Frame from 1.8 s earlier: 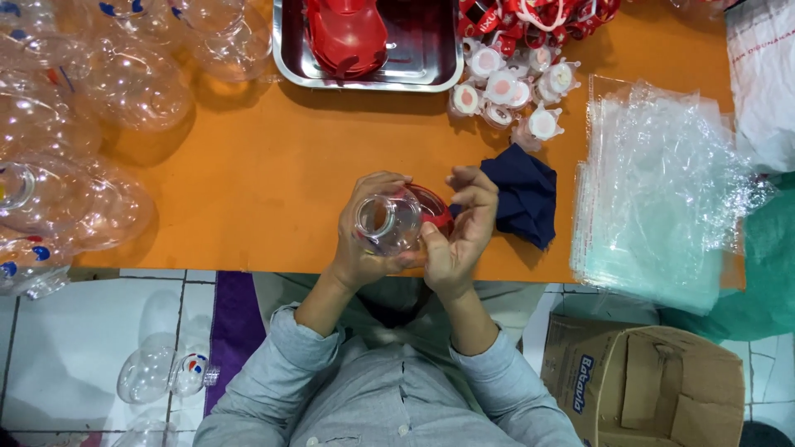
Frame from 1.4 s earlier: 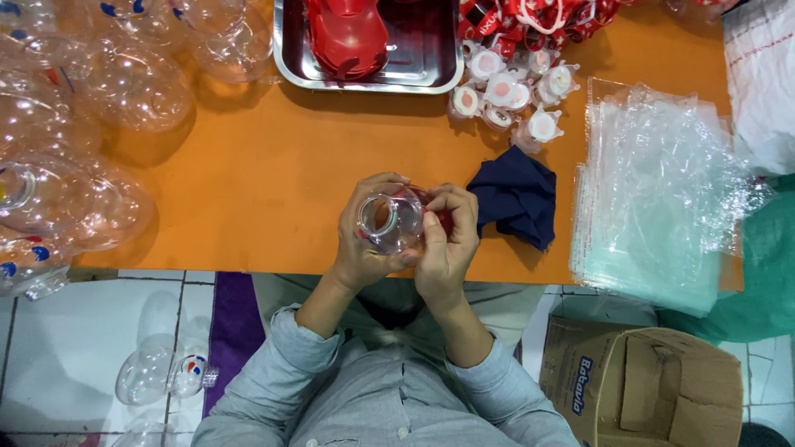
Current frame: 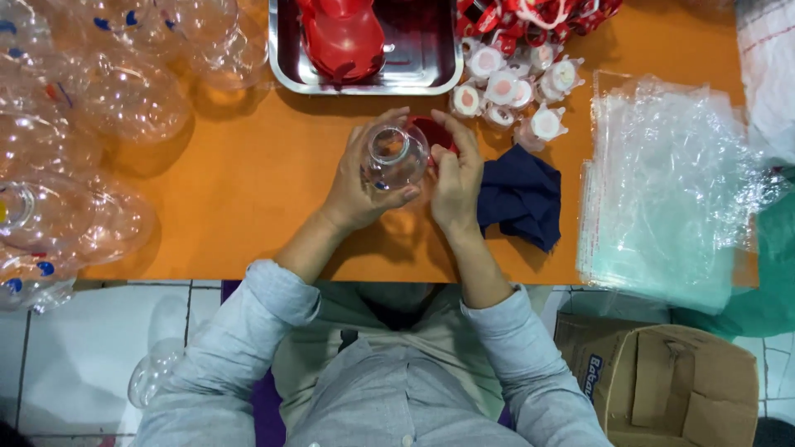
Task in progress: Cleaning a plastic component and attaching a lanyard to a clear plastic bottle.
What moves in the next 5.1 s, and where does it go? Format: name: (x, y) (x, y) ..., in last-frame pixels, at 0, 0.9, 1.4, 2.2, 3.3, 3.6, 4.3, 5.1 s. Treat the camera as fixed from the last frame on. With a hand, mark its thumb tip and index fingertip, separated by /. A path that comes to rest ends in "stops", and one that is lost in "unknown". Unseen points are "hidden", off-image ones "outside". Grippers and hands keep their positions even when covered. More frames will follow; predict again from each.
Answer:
clear plastic bottle: (395, 159) (390, 158) (413, 154) (418, 167) (414, 151) (417, 151) stops
red plastic shell: (431, 137) (399, 146) (416, 149) (417, 160) (407, 149) (410, 148) stops
left hand: (425, 197)/(405, 119) (421, 191)/(387, 127) (433, 202)/(382, 109) (436, 216)/(392, 122) (417, 191)/(393, 119) (421, 194)/(400, 120) (403, 198)/(393, 124) (410, 198)/(396, 118)
right hand: (439, 148)/(434, 110) (422, 175)/(409, 125) (470, 142)/(437, 121) (474, 142)/(441, 110) (385, 194)/(449, 117) (379, 196)/(437, 117) (380, 198)/(443, 118) (378, 194)/(445, 116)

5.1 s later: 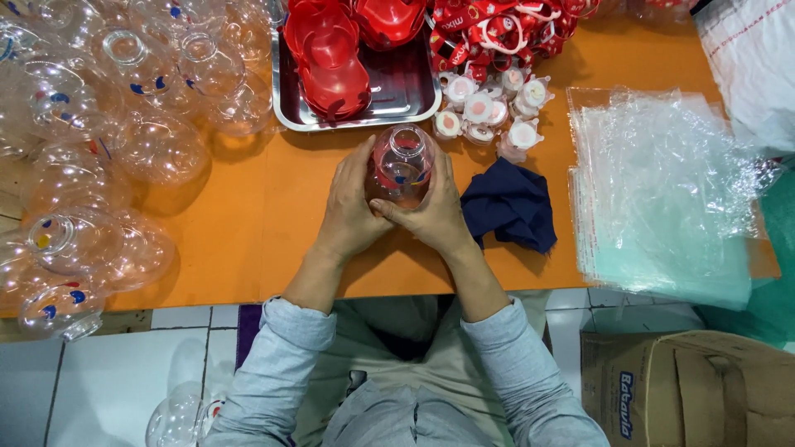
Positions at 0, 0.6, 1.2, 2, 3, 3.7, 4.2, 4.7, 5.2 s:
red lanyard with pink ring: hidden hidden hidden hidden (508, 3) (522, 13) (523, 62) (538, 71) (528, 94)
left hand: (398, 211)/(375, 139) (400, 213)/(375, 136) (414, 224)/(382, 145) (437, 54)/(432, 56) outside outside/(479, 22) (493, 108)/(508, 116) (451, 107)/(472, 98) (472, 100)/(496, 118)
right hand: (365, 207)/(419, 133) (370, 203)/(428, 130) (403, 183)/(428, 131) (503, 61)/(499, 66) outside (560, 4)/(571, 1) (544, 13)/(518, 32) (580, 2)/(575, 0) (549, 17)/(537, 7)

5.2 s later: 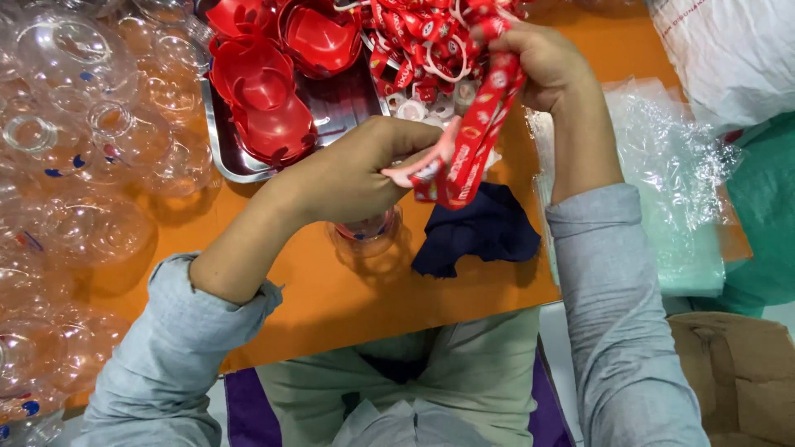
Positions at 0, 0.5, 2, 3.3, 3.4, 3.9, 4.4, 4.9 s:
red lanyard with pink ring: (472, 137) (432, 155) (428, 304) (326, 326) (342, 320) (355, 298) (353, 280) (340, 286)
left hand: (405, 170)/(431, 191) (404, 160)/(413, 126) (425, 349)/(413, 268) (369, 330)/(368, 292) (346, 314)/(352, 321) (207, 280)/(211, 305) (196, 282)/(203, 283) (185, 290)/(179, 299)
right hand: (488, 42)/(475, 33) (523, 5)/(511, 20) (455, 281)/(446, 281) (399, 310)/(394, 312) (408, 295)/(395, 288) (488, 230)/(498, 243) (516, 215)/(512, 225) (502, 229)/(500, 241)

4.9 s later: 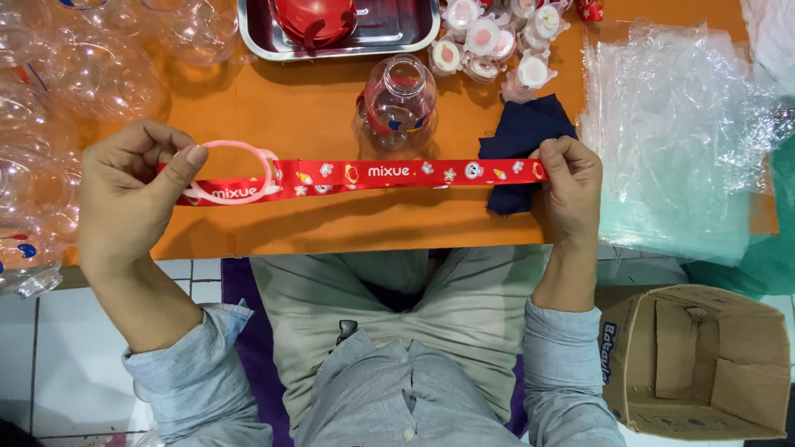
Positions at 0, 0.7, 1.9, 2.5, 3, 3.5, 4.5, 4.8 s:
red lanyard with pink ring: (366, 176) (385, 195) (399, 203) (371, 201) (366, 199) (363, 196) (320, 178) (325, 187)
left hand: (201, 147)/(193, 157) (370, 183)/(365, 179) (409, 148)/(416, 130) (399, 120)/(398, 128) (387, 94)/(388, 85) (379, 79)/(379, 54) (371, 82)/(369, 73) (362, 78)/(364, 70)
right hand: (547, 145)/(540, 160) (437, 186)/(439, 197) (459, 101)/(445, 116) (428, 111)/(425, 124) (427, 83)/(431, 92) (417, 78)/(422, 86) (424, 79)/(422, 104) (421, 59)/(418, 89)

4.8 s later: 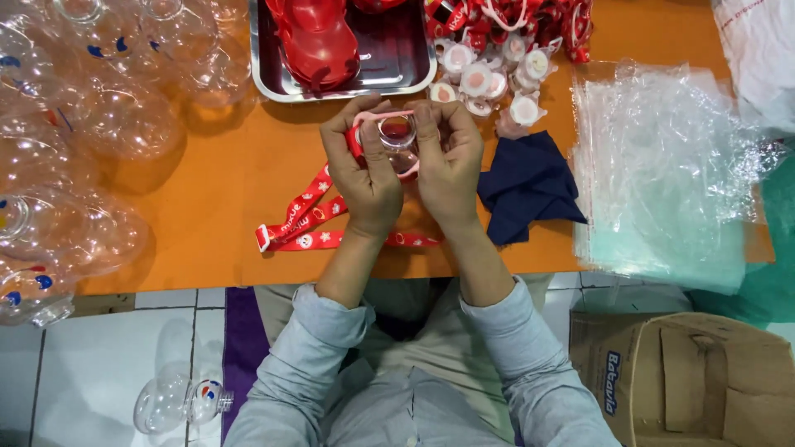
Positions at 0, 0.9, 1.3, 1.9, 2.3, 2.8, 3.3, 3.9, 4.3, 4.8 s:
clear plastic bottle: (397, 147) (397, 147) (397, 147) (397, 147) (397, 147) (397, 147) (394, 164) (390, 170) (391, 167) (400, 155)
red plastic shell: (395, 147) (395, 147) (395, 147) (395, 147) (395, 147) (395, 147) (396, 158) (389, 163) (390, 161) (401, 156)
red lanyard with pink ring: (330, 223) (366, 228) (370, 235) (370, 227) (372, 225) (371, 229) (374, 231) (373, 229) (360, 230) (351, 220)
left hand: (365, 123)/(367, 116) (355, 116)/(358, 131) (346, 121)/(348, 132) (353, 146)/(352, 148) (357, 148)/(357, 154) (340, 158)/(347, 163) (431, 191)/(395, 128) (344, 174)/(342, 120) (355, 164)/(354, 166) (359, 192)/(362, 147)
right hand: (419, 106)/(417, 131) (422, 112)/(430, 134) (419, 121)/(418, 148) (419, 141)/(422, 164) (430, 134)/(426, 157) (417, 167)/(420, 162) (423, 158)/(424, 173) (447, 149)/(446, 139) (370, 205)/(396, 127) (378, 192)/(403, 115)

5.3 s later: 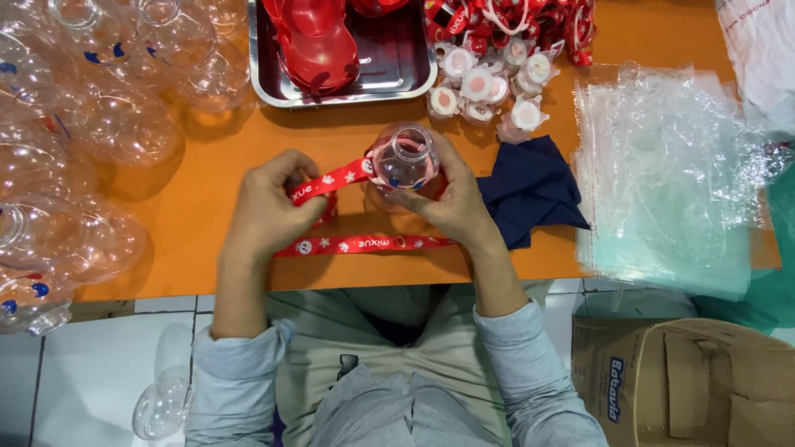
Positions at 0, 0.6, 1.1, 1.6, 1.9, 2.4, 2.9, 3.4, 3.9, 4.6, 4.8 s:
clear plastic bottle: (405, 165) (421, 149) (399, 158) stops
red plastic shell: (409, 168) (423, 154) (397, 153) stops
red lanyard with pink ring: (338, 211) (291, 201) (316, 217) (341, 227) (362, 218) (388, 237) (379, 233) (384, 240) (378, 240) (352, 234) (340, 225)
left hand: (321, 203)/(318, 183) (159, 201)/(151, 191) (257, 209)/(220, 178) (333, 263)/(328, 233) (332, 257)/(335, 247) (395, 260)/(389, 229) (378, 253)/(383, 180) (370, 255)/(374, 226) (356, 241)/(354, 245) (244, 232)/(245, 242) (196, 225)/(196, 233)
right hand: (388, 196)/(409, 130) (409, 176)/(432, 116) (402, 187)/(456, 115) (428, 226)/(427, 224) (501, 198)/(493, 205) (448, 241)/(425, 218) (415, 255)/(437, 188) (391, 259)/(392, 220) (389, 259)/(390, 225) (419, 253)/(423, 219) (433, 243)/(440, 212)

